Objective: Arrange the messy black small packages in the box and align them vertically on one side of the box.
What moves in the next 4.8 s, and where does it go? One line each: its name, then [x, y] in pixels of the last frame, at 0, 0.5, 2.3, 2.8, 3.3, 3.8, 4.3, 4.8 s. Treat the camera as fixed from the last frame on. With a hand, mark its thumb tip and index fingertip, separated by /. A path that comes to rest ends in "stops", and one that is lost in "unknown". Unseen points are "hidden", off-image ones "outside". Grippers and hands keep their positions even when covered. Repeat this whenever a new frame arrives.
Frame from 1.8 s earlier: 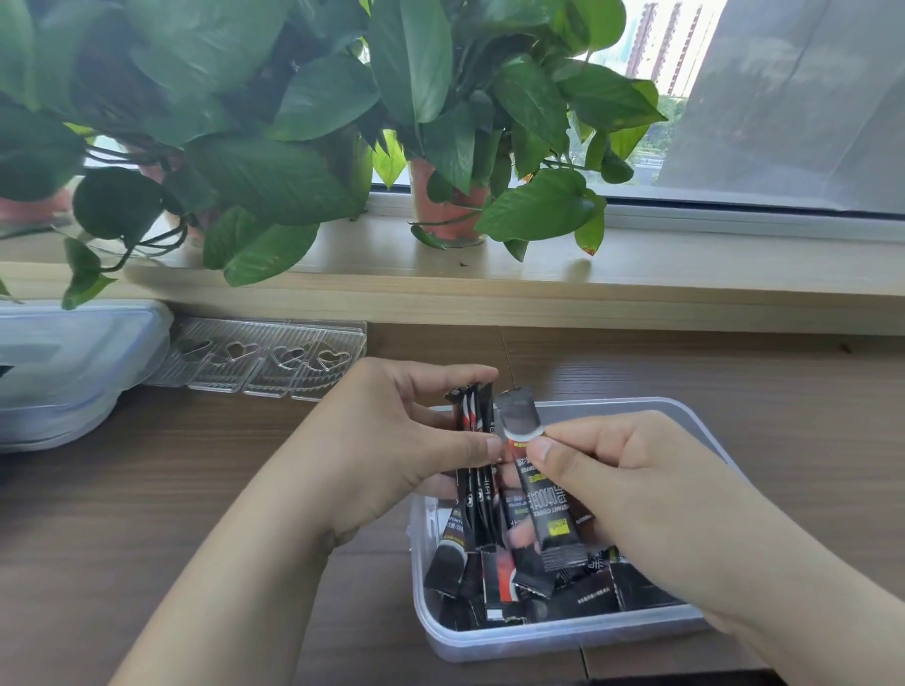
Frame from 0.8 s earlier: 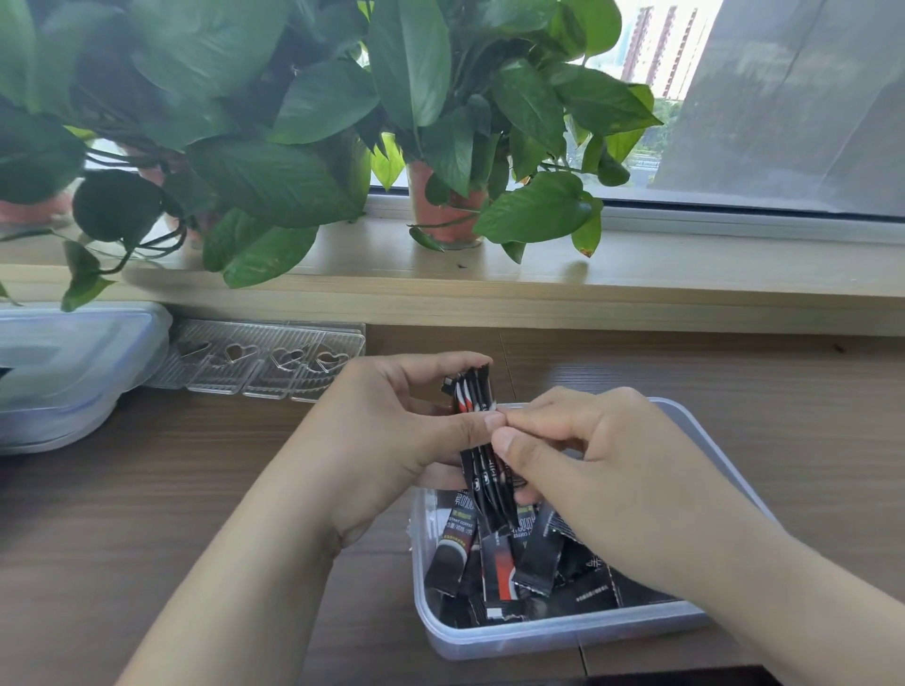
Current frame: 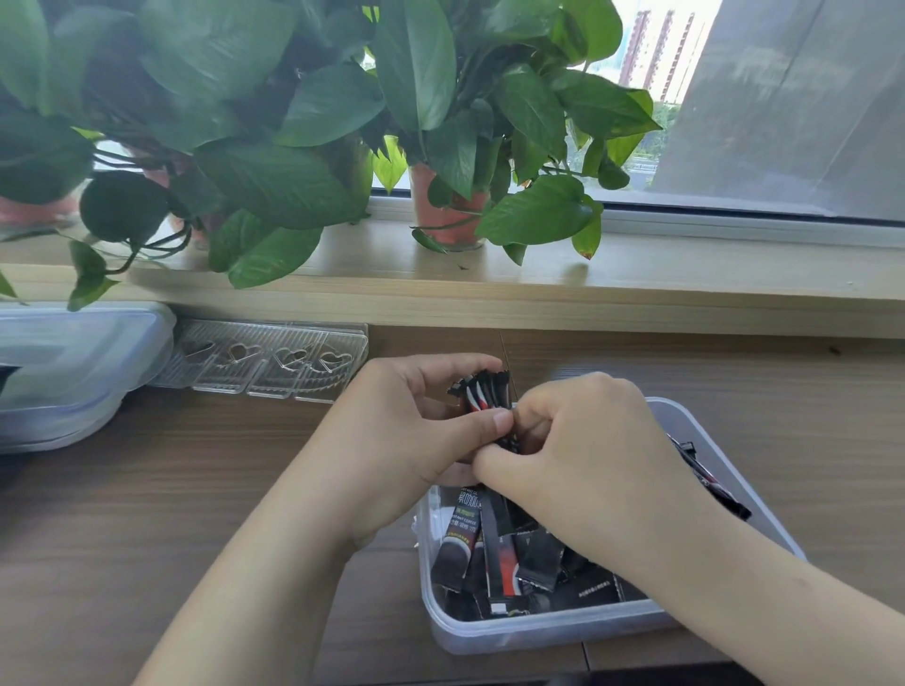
clear plastic box: [600, 522] [600, 522] [600, 522] [600, 522] [600, 522] [600, 522] [581, 509] [579, 514]
stack of black sachets: [492, 431] [507, 480] [450, 537] [445, 541] [440, 545] [434, 543] stops
black sachet: hidden hidden hidden hidden hidden [467, 482] [465, 488] [525, 372]
left hand: [507, 420]/[507, 362] [408, 424]/[438, 403] [365, 566]/[465, 524] unknown
right hand: [480, 441]/[536, 464] [490, 473]/[529, 495] [515, 502]/[477, 536] [495, 543]/[467, 550] [511, 483]/[494, 511] [484, 477]/[497, 469] [458, 513]/[483, 483] [472, 353]/[500, 380]

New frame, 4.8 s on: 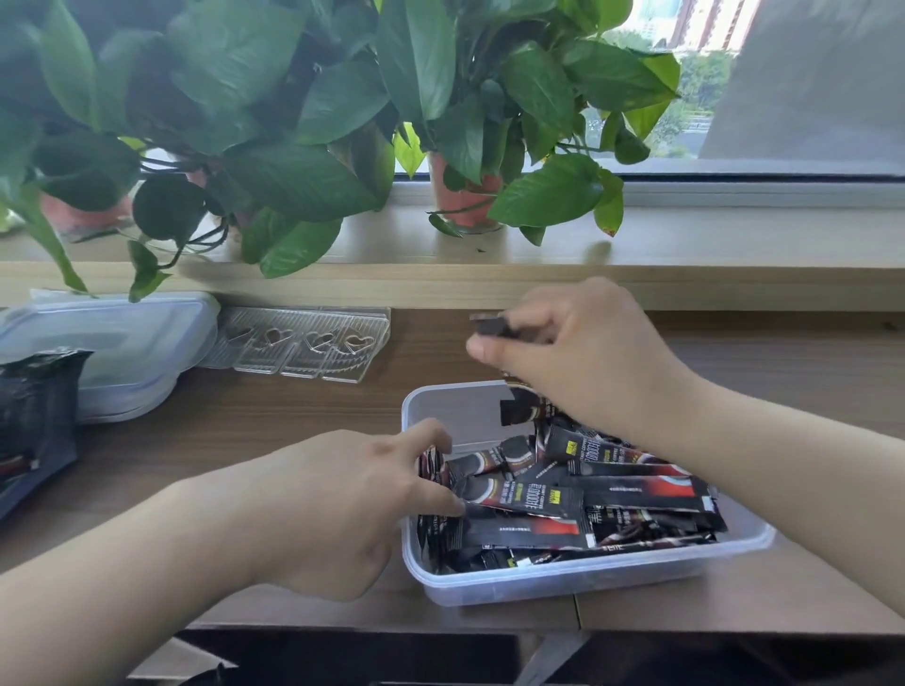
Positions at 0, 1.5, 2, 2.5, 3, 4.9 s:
stack of black sachets: [436, 506] [430, 505] [427, 493] [429, 496] [429, 498] [424, 493]
left hand: [387, 518]/[479, 492] [329, 491]/[420, 441] [333, 503]/[417, 440] [343, 480]/[419, 446] [358, 476]/[482, 464] [398, 530]/[447, 486]
right hand: [468, 336]/[497, 362] [442, 556]/[442, 464] [429, 555]/[462, 501] [445, 491]/[450, 468] [475, 476]/[448, 479] [473, 383]/[479, 382]

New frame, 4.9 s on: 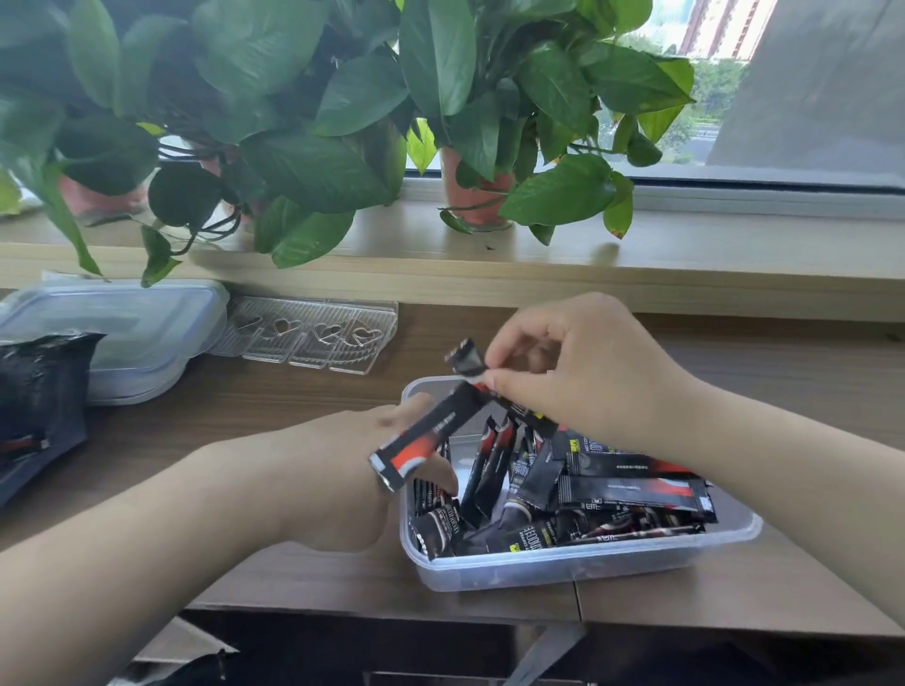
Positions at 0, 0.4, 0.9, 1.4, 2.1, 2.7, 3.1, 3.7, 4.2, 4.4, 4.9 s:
stack of black sachets: [428, 484] [432, 478] [433, 478] [427, 501] [430, 484] [430, 496] [427, 497] [427, 497] [426, 489] [428, 494] [435, 505]
black and red sachet: [430, 434] [522, 454] hidden hidden hidden hidden hidden hidden hidden hidden hidden
black sachet: [501, 388] [550, 391] hidden hidden hidden hidden hidden hidden hidden hidden hidden
black sachet with yellow label: hidden hidden [487, 469] [445, 495] hidden hidden hidden hidden hidden hidden hidden
black sachet with yellow label: hidden hidden hidden hidden hidden [486, 479] [456, 492] hidden hidden hidden hidden
left hand: [403, 519]/[452, 478] [381, 475]/[473, 478] [382, 473]/[477, 473] [375, 487]/[429, 471] [362, 487]/[453, 503] [371, 492]/[472, 493] [342, 481]/[415, 444] [360, 480]/[431, 453] [358, 483]/[434, 476] [368, 493]/[449, 499] [449, 460]/[477, 469]
right hand: [484, 376]/[490, 375] [545, 387]/[550, 382] [489, 442]/[498, 468] [449, 458]/[457, 457] [460, 564]/[429, 530] [500, 466]/[506, 475] [448, 478]/[458, 474] [424, 559]/[449, 457] [443, 529]/[455, 464] [476, 500]/[472, 466] [649, 468]/[625, 399]

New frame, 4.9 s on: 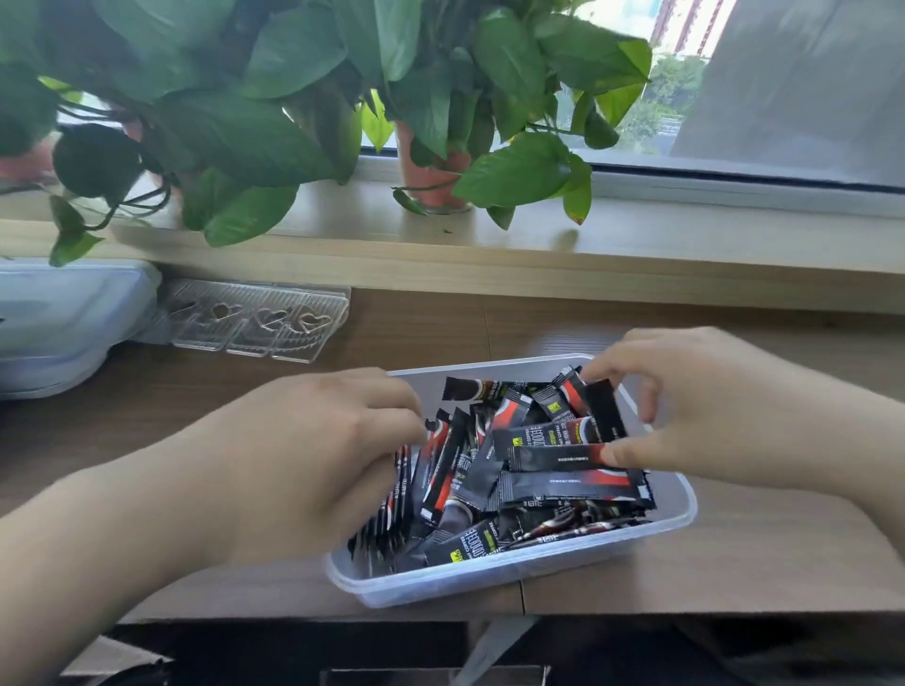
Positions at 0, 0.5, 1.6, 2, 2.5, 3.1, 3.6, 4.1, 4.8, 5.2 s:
bunch of black and red sachets: [568, 474] [534, 479] [483, 341] [438, 364] [430, 363] [409, 355] [378, 369] [334, 359] [390, 385] [393, 394]
black and red sachet: hidden hidden hidden hidden hidden [433, 427] [433, 427] [446, 427] [438, 358] [405, 399]
left hand: [384, 454]/[416, 463] [492, 488]/[506, 449] [458, 318]/[461, 349] [470, 331]/[439, 318] [419, 326]/[428, 356] [413, 329]/[429, 352] [372, 321]/[380, 304] [322, 313]/[329, 300] [390, 341]/[396, 316] [407, 352]/[416, 321]
right hand: [593, 457]/[573, 386] [557, 501]/[586, 468] [450, 377]/[472, 402] [429, 409]/[451, 415] [432, 365]/[436, 312] [424, 369]/[431, 375] [428, 383]/[401, 348] [454, 433]/[423, 399] [436, 348]/[440, 388] [372, 411]/[360, 349]

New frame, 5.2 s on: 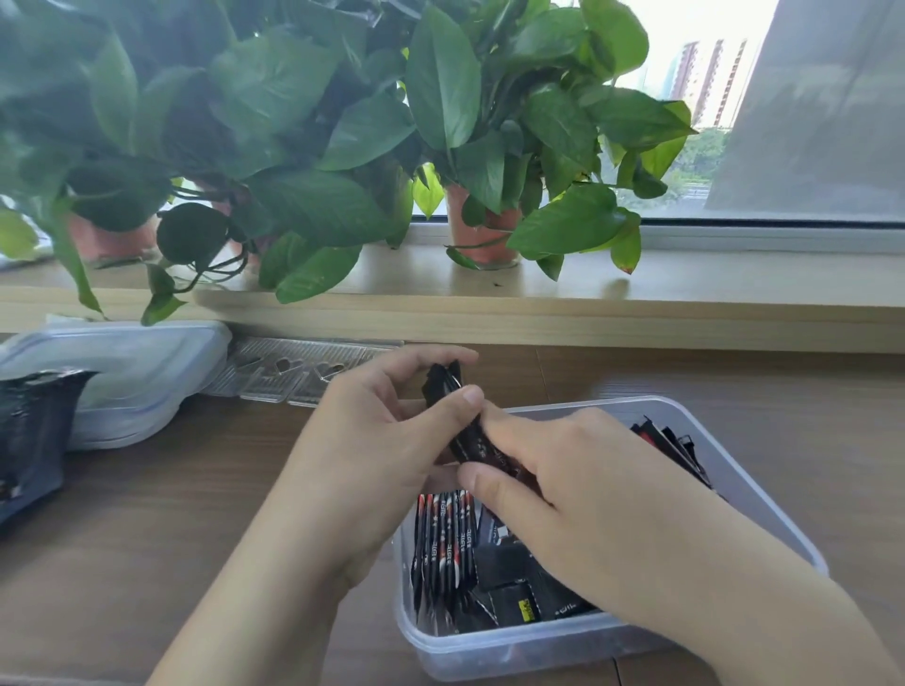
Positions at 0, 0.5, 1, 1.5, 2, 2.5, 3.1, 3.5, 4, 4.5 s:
clear plastic box: [594, 533] [594, 533] [594, 533] [594, 533] [576, 523] [583, 522] [581, 522] [566, 511] [574, 513] [574, 513]
bunch of black and red sachets: [474, 431] [463, 419] [489, 416] [595, 406] [535, 487] [486, 520] [489, 520] [480, 515] [486, 514] [479, 519]
left hand: [481, 391]/[491, 358] [460, 377]/[465, 361] [475, 368]/[484, 348] [427, 509]/[474, 498] [445, 530]/[449, 535] [453, 529]/[447, 544] [447, 525]/[445, 539] [433, 518]/[442, 534] [433, 520]/[460, 532] [429, 517]/[432, 510]
right hand: [454, 449]/[436, 387] [457, 461]/[490, 478] [488, 459]/[528, 477] [574, 426]/[588, 443] [528, 505]/[585, 519] [479, 529]/[505, 528] [474, 546]/[490, 534] [467, 531]/[476, 543] [484, 528]/[511, 536] [463, 492]/[498, 507]

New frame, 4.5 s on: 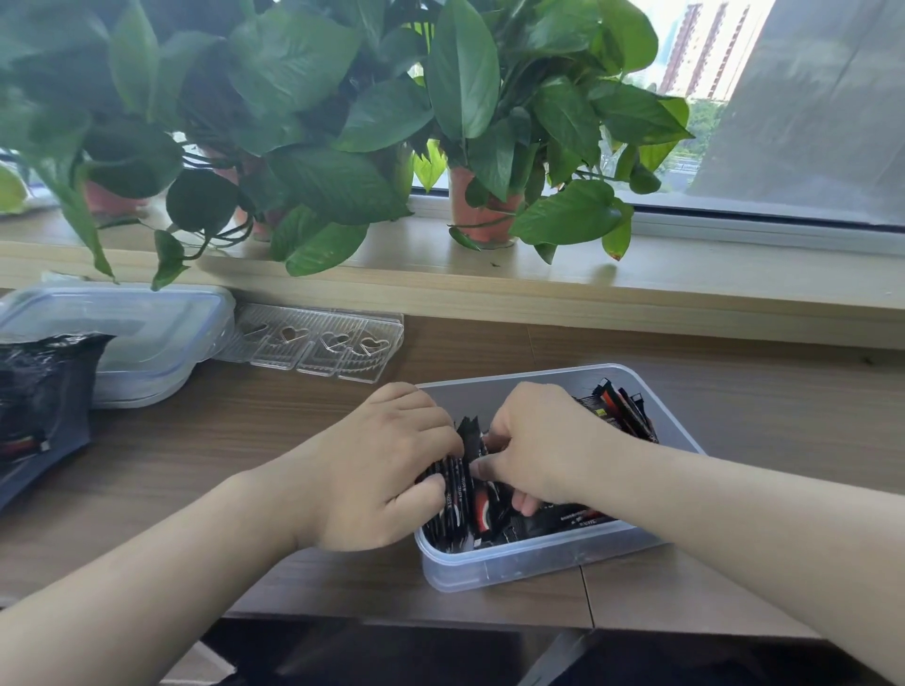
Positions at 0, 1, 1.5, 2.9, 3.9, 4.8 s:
bunch of black and red sachets: [479, 480] [463, 493] [470, 507] [486, 497] [481, 510] [484, 487]
left hand: [442, 477]/[440, 471] [446, 490]/[488, 482] [454, 501]/[487, 487] [463, 505]/[496, 480] [469, 508]/[510, 489] [448, 468]/[439, 489]
right hand: [466, 457]/[496, 470] [494, 430]/[503, 440] [510, 459]/[531, 438] [497, 456]/[518, 475] [537, 464]/[512, 484] [535, 453]/[517, 484]

